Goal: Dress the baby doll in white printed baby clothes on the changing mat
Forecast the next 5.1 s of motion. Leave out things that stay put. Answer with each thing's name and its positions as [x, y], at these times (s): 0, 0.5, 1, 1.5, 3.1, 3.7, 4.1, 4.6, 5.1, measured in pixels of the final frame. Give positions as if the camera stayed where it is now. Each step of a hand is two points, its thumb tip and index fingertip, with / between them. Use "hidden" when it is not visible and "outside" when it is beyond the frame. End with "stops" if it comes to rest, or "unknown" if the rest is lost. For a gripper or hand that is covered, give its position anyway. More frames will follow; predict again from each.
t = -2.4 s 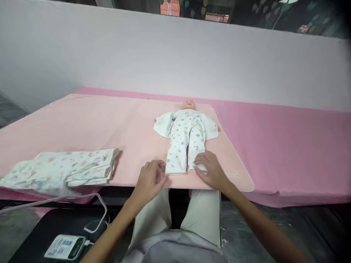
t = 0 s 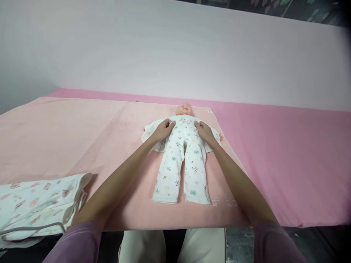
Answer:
white printed baby pants: [182, 157] [186, 150] [183, 152] stops
left hand: [176, 122]/[171, 128] [172, 123]/[169, 129] [171, 122]/[169, 124] [167, 154]/[168, 148] [171, 157]/[170, 156] [151, 140]/[146, 142] [145, 136]/[140, 140] [174, 142]/[174, 132] [162, 151]/[160, 148]
right hand: [194, 122]/[200, 129] [200, 123]/[199, 128] [197, 120]/[198, 125] [203, 153]/[200, 150] [198, 156]/[202, 157] [213, 143]/[218, 148] [215, 139]/[220, 140] [193, 143]/[190, 135] [202, 152]/[202, 153]

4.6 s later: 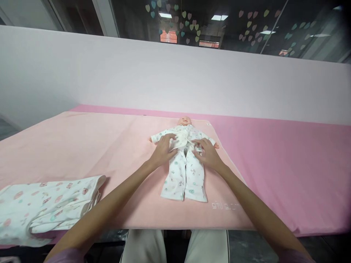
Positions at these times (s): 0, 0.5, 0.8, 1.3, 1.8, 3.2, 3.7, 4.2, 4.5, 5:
white printed baby pants: [185, 171] [185, 171] [184, 173] [186, 174] [187, 174] [191, 176] [187, 177] stops
left hand: [178, 148]/[178, 140] [167, 157]/[165, 154] [171, 157]/[168, 156] [170, 158]/[165, 164] [169, 186]/[164, 189] [190, 195]/[187, 193] [189, 145]/[184, 139] [189, 138]/[184, 140] [189, 139]/[186, 140] [187, 139]/[187, 140]
right hand: [193, 150]/[191, 142] [202, 158]/[201, 159] [200, 157]/[204, 158] [201, 158]/[205, 161] [189, 199]/[191, 193] [214, 208]/[215, 195] [187, 136]/[194, 139] [189, 135]/[192, 137] [189, 137]/[191, 137] [189, 139]/[189, 138]

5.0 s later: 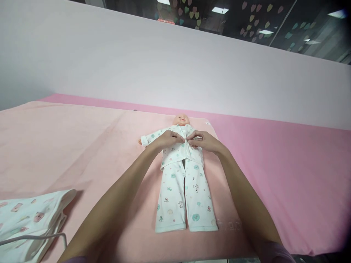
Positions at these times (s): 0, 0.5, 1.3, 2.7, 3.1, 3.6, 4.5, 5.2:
left hand: [185, 142]/[185, 143] [187, 143]/[179, 146] [188, 142]/[183, 141] [185, 133]/[183, 132] [185, 133]/[181, 130] [187, 133]/[183, 128] [185, 131]/[183, 128] [184, 133]/[183, 129]
right hand: [188, 142]/[188, 141] [184, 145]/[188, 141] [193, 139]/[190, 136] [186, 132]/[188, 131] [186, 131]/[189, 130] [185, 133]/[186, 129] [188, 131]/[189, 132] [185, 156]/[189, 154]

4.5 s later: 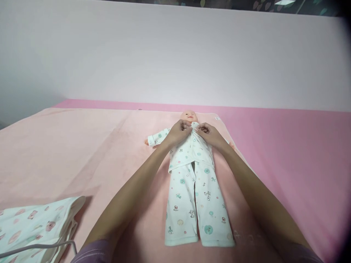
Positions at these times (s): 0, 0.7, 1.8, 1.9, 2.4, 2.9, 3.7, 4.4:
left hand: [192, 129]/[190, 126] [192, 132]/[190, 127] [188, 122]/[189, 122] [189, 121]/[190, 122] [191, 122]/[192, 123] [191, 121]/[189, 124] [189, 124]/[185, 122] [149, 137]/[154, 134]
right hand: [196, 130]/[197, 130] [193, 158]/[198, 156] [197, 124]/[193, 123] [196, 124]/[192, 124] [192, 123]/[193, 121] [192, 124]/[193, 121] [192, 124]/[194, 122] [232, 142]/[226, 139]

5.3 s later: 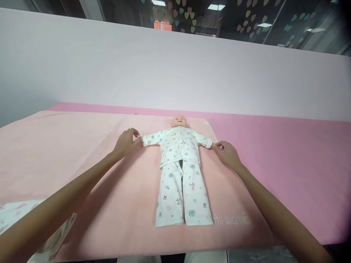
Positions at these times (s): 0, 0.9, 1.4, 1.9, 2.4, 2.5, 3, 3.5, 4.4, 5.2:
right hand: [215, 146]/[215, 146] [207, 148]/[208, 147] [210, 148]/[211, 149] [210, 145]/[213, 147] [196, 170]/[198, 169] [196, 167]/[197, 168] [202, 170]/[210, 175] [201, 159]/[203, 164] [183, 143]/[187, 146] [180, 134]/[182, 135]

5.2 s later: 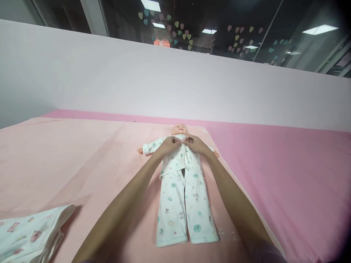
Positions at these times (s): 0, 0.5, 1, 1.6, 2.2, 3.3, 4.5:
left hand: [183, 143]/[182, 144] [182, 143]/[181, 145] [183, 141]/[176, 146] [181, 137]/[178, 141] [181, 136]/[178, 139] [181, 134]/[179, 138] [175, 161]/[172, 164]
right hand: [181, 141]/[183, 142] [183, 142]/[185, 144] [182, 142]/[184, 144] [185, 138]/[185, 140] [182, 136]/[183, 136] [183, 135]/[183, 136] [192, 161]/[194, 162]

